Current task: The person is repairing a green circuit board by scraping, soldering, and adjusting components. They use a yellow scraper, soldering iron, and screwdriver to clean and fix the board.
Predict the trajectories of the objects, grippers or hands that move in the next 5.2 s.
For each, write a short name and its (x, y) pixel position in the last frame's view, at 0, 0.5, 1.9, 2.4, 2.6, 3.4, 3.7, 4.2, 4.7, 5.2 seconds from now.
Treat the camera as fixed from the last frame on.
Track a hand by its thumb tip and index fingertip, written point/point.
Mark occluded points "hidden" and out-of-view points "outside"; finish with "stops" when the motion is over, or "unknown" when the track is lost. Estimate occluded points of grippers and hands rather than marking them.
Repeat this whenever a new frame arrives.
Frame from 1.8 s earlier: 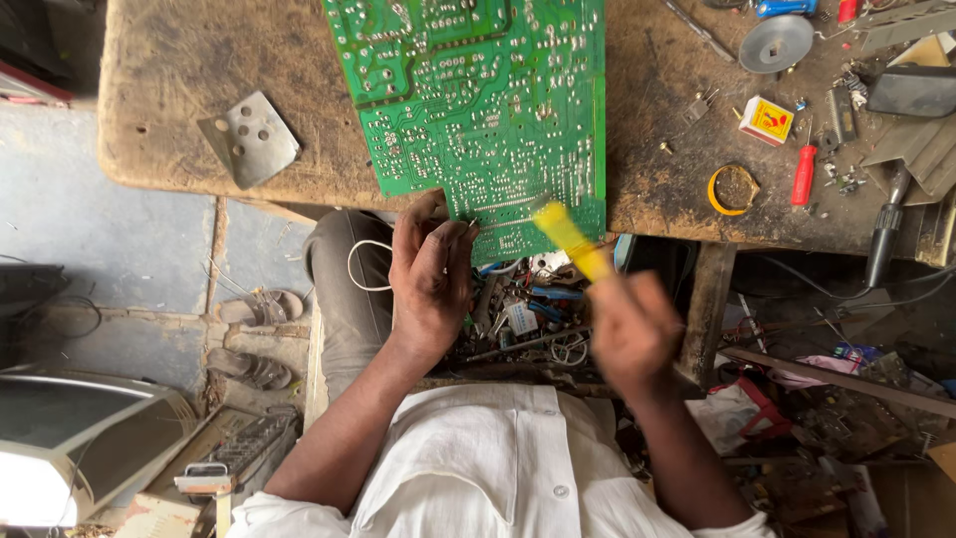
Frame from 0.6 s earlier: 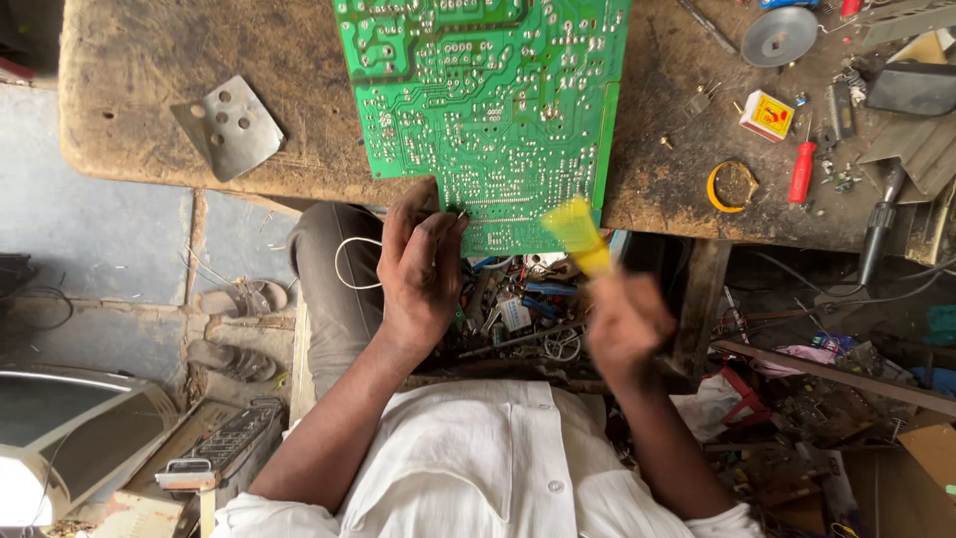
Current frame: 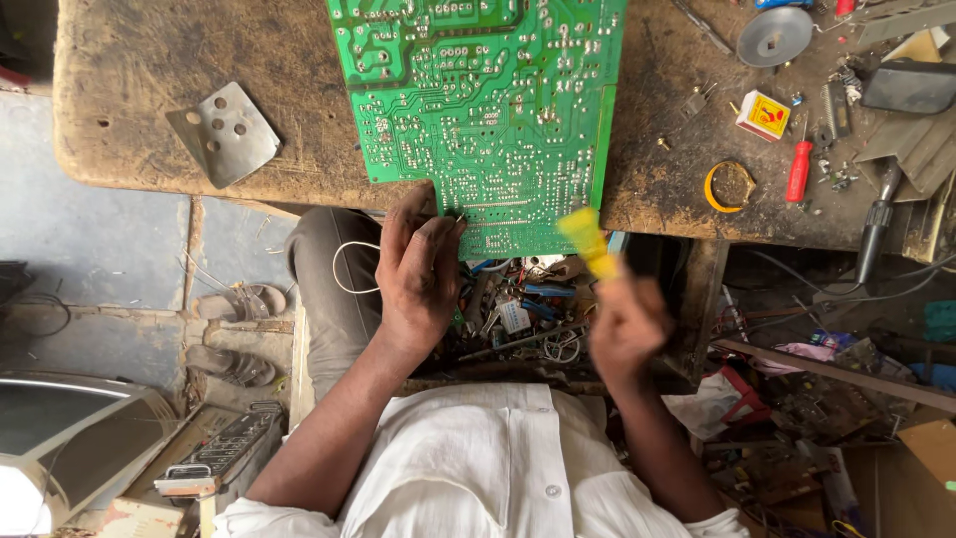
yellow brush: (596, 254) (595, 247) (656, 216) (548, 315) (540, 310) (540, 300) (540, 300) (524, 283) (557, 318) (557, 318)
left hand: (459, 224)/(448, 219) (457, 225)/(448, 217) (454, 220)/(448, 209) (453, 223)/(445, 213) (449, 226)/(446, 216) (438, 236)/(433, 227) (447, 242)/(441, 233) (452, 242)/(446, 233) (457, 242)/(451, 236) (478, 247)/(473, 240)
right hand: (614, 285)/(612, 256) (617, 279)/(599, 264) (645, 262)/(668, 234) (579, 329)/(579, 312) (554, 328)/(557, 304) (559, 252)/(571, 225) (577, 241)/(586, 219) (521, 308)/(528, 290) (558, 272)/(597, 237) (545, 248)/(561, 208)

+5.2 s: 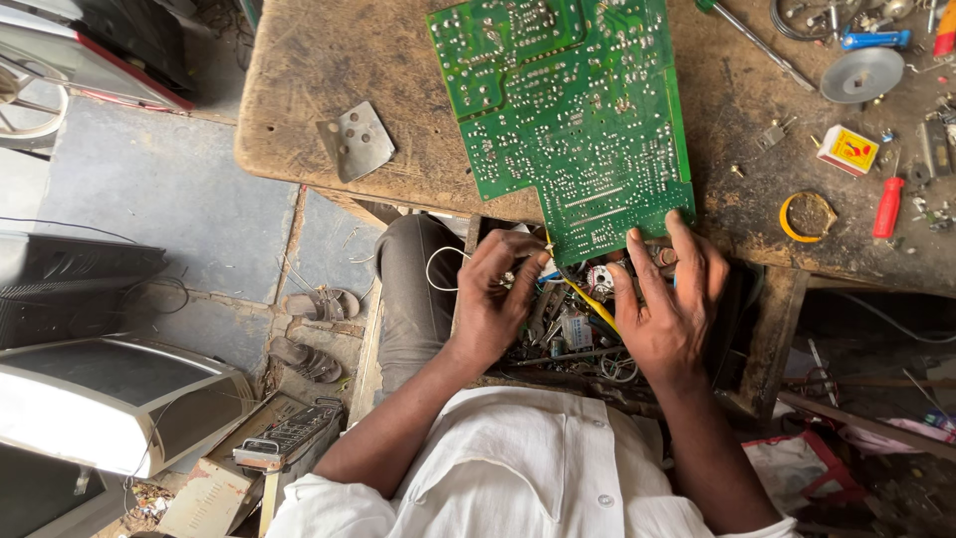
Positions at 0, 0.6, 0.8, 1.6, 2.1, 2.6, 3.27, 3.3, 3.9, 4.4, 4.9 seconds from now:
white wire: (427, 267) (433, 277) (435, 260) (444, 248) (449, 250) (449, 256) (445, 246) (446, 245) (444, 243) (441, 249) (428, 263)
round yellow flux tin: (807, 217) (807, 217) (807, 217) (789, 219) (680, 246) (651, 254) (651, 253) (651, 254) (642, 258) (792, 201) (791, 209)
left hand: (546, 258)/(542, 251) (551, 248)/(554, 236) (569, 241)/(565, 228) (589, 245)/(592, 238) (619, 255)/(615, 244) (618, 253)/(613, 243) (609, 257)/(605, 252) (608, 258)/(604, 253) (607, 256)/(599, 253) (604, 265)/(601, 255) (576, 254)/(572, 244)
right hand: (610, 267)/(629, 229) (597, 271)/(617, 243) (597, 275)/(612, 246) (747, 227)/(818, 221) (646, 263)/(707, 228) (633, 264)/(670, 234) (639, 266)/(677, 238) (639, 266)/(675, 238) (632, 270)/(663, 246) (748, 217)/(832, 190) (626, 263)/(663, 233)

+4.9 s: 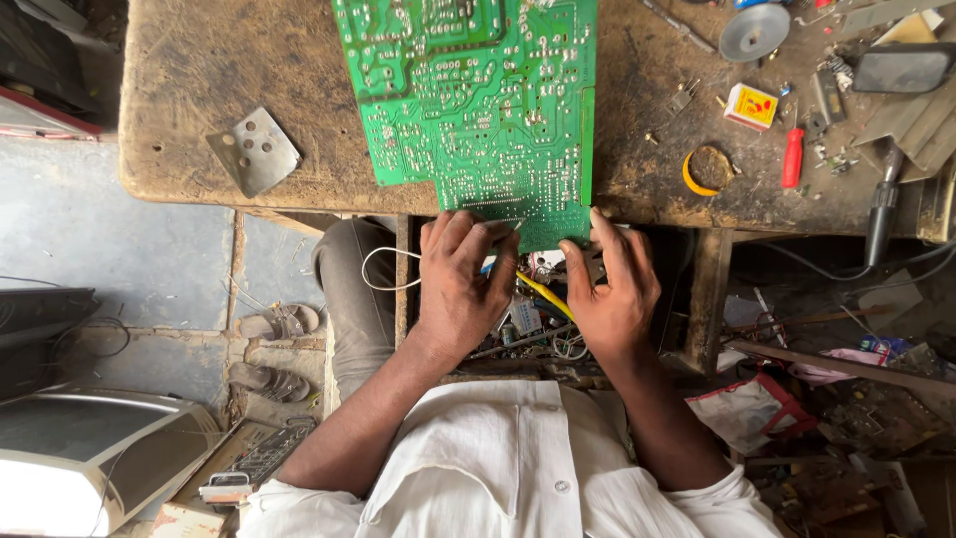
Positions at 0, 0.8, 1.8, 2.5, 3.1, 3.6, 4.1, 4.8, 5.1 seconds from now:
white wire: (363, 269) (376, 256) (373, 257) (372, 255) (375, 255) (376, 256) (369, 249) (381, 258) (383, 259)
soldering iron: (884, 196) (884, 196) (884, 196) (884, 196) (884, 196) (884, 196) (884, 196) (947, 272) (801, 303)
left hand: (513, 240)/(507, 230) (544, 252)/(544, 235) (543, 248)/(541, 237) (540, 224)/(534, 212) (549, 222)/(541, 211) (551, 225)/(545, 214) (533, 223)/(523, 222) (559, 223)/(553, 218) (560, 223)/(556, 218)
right hand: (565, 242)/(594, 207) (563, 248)/(570, 230) (560, 248)/(573, 228) (571, 250)/(591, 224) (568, 253)/(589, 226) (613, 255)/(635, 234) (851, 259)/(913, 255) outside (866, 332)/(890, 326)

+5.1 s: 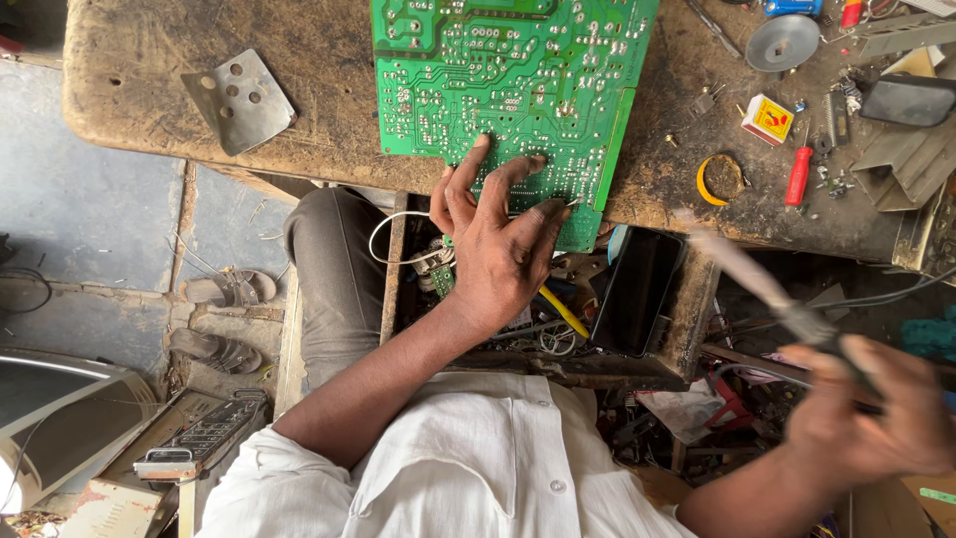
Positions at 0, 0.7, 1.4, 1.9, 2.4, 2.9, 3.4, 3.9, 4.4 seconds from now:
soldering iron: (807, 324) (686, 288) (657, 305) (629, 308) (631, 310) (641, 314) (657, 310) (733, 315) (739, 319)
right hand: (838, 350)/(860, 346) (699, 315)/(733, 307) (665, 340)/(681, 332) (639, 361)/(634, 332) (631, 358)/(634, 328) (636, 341)/(642, 327) (644, 334)/(659, 322) (721, 343)/(748, 335) (720, 340)/(750, 335)

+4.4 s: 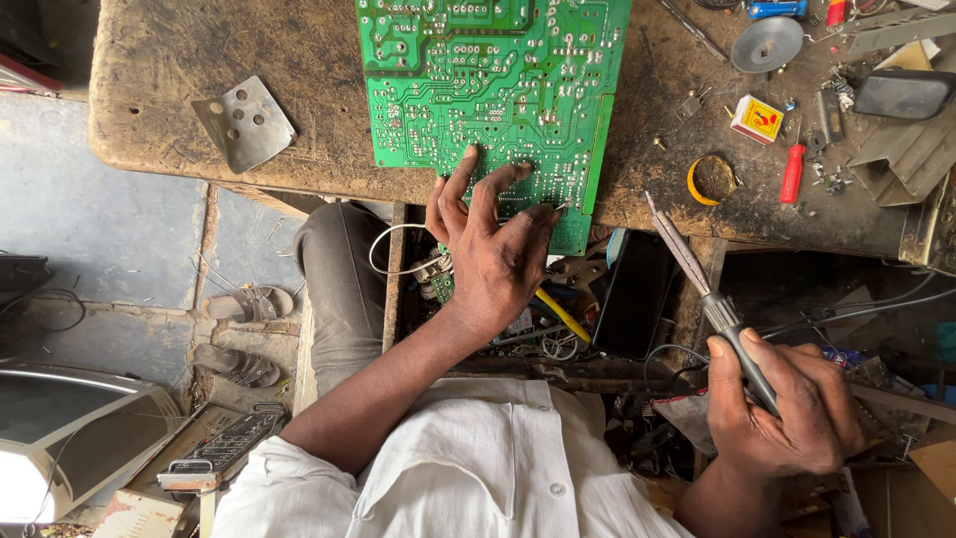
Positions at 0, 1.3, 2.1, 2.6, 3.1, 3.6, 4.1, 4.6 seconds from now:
green circuit board: (494, 102) (498, 93) (502, 92) (500, 94) (502, 94) (507, 94) stops
soldering iron: (720, 312) (730, 314) (888, 288) (691, 229) (653, 221) (654, 222) (660, 220) (720, 244)
left hand: (554, 218)/(549, 214) (546, 205)/(536, 203) (538, 203)/(537, 188) (531, 206)/(530, 190) (531, 210)/(534, 187) (541, 210)/(543, 188) stops
right hand: (723, 340)/(751, 334) (732, 345)/(760, 342) (921, 363)/(850, 316) (601, 253)/(652, 239) (573, 241)/(620, 232) (576, 242)/(619, 234) (580, 244)/(626, 234) (718, 274)/(745, 255)

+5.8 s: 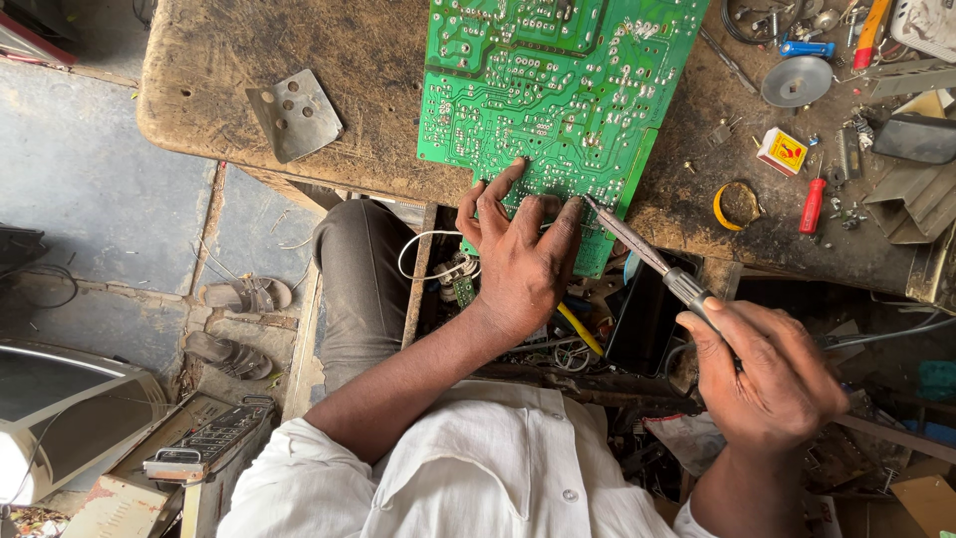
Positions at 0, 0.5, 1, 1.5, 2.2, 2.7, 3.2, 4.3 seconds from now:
green circuit board: (553, 114) (551, 110) (550, 110) (550, 109) (549, 110) (522, 106) (513, 105) (522, 109)
soldering iron: (684, 287) (658, 293) (646, 294) (651, 298) (792, 304) (858, 295) (900, 289) (899, 259)
left hand: (569, 230)/(579, 197) (567, 232)/(578, 197) (568, 231)/(578, 196) (568, 230)/(576, 196) (563, 226)/(574, 195) (548, 236)/(561, 194) (541, 226)/(548, 191) (518, 283)/(503, 228)
right hand: (683, 311)/(716, 300) (669, 350)/(662, 310) (668, 355)/(647, 309) (646, 350)/(648, 313) (790, 344)/(826, 338) unknown

